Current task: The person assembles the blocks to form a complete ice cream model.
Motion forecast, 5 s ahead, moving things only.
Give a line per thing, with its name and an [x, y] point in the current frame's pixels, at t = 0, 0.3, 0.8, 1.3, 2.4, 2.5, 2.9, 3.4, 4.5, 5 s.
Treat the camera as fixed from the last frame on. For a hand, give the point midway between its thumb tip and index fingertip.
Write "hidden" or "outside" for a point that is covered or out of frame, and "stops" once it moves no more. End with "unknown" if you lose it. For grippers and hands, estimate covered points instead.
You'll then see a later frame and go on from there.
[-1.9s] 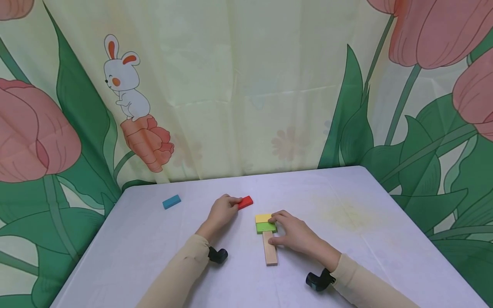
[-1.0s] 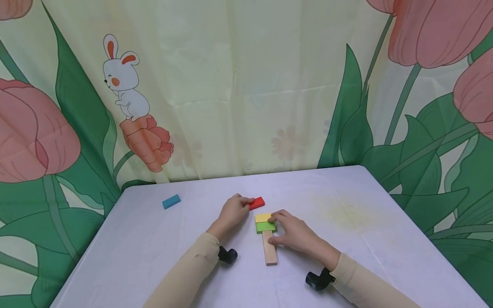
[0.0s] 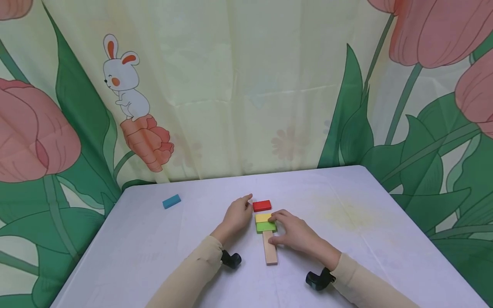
left hand: [254, 201] [252, 205] [253, 208] [253, 208] [252, 213] [252, 213] [252, 213] [242, 210] [197, 202] [177, 200]
right hand: [271, 233] [275, 215] [278, 209] [279, 211] [278, 214] [278, 214] [276, 213] [273, 221] unknown

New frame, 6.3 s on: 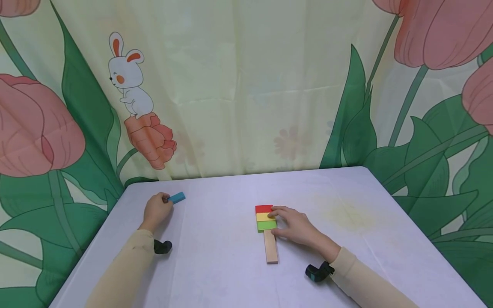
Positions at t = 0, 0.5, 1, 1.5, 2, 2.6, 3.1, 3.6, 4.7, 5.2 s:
blue wooden block: [176, 198] [184, 197] [194, 196] [201, 194] [211, 193] [221, 194] [229, 194] [237, 193] [250, 194] [257, 195]
left hand: [170, 201] [178, 200] [187, 197] [195, 196] [205, 195] [216, 195] [225, 195] [232, 194] [247, 195] [253, 196]

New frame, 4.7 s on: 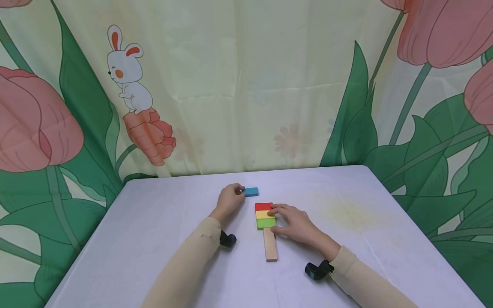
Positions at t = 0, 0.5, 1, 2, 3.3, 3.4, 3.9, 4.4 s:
blue wooden block: [250, 192] [257, 193] [263, 194] [262, 194] [263, 196] stops
left hand: [247, 193] [253, 194] [260, 195] [252, 196] [253, 198] [253, 198] stops
right hand: [272, 223] [272, 223] [272, 224] [278, 198] stops

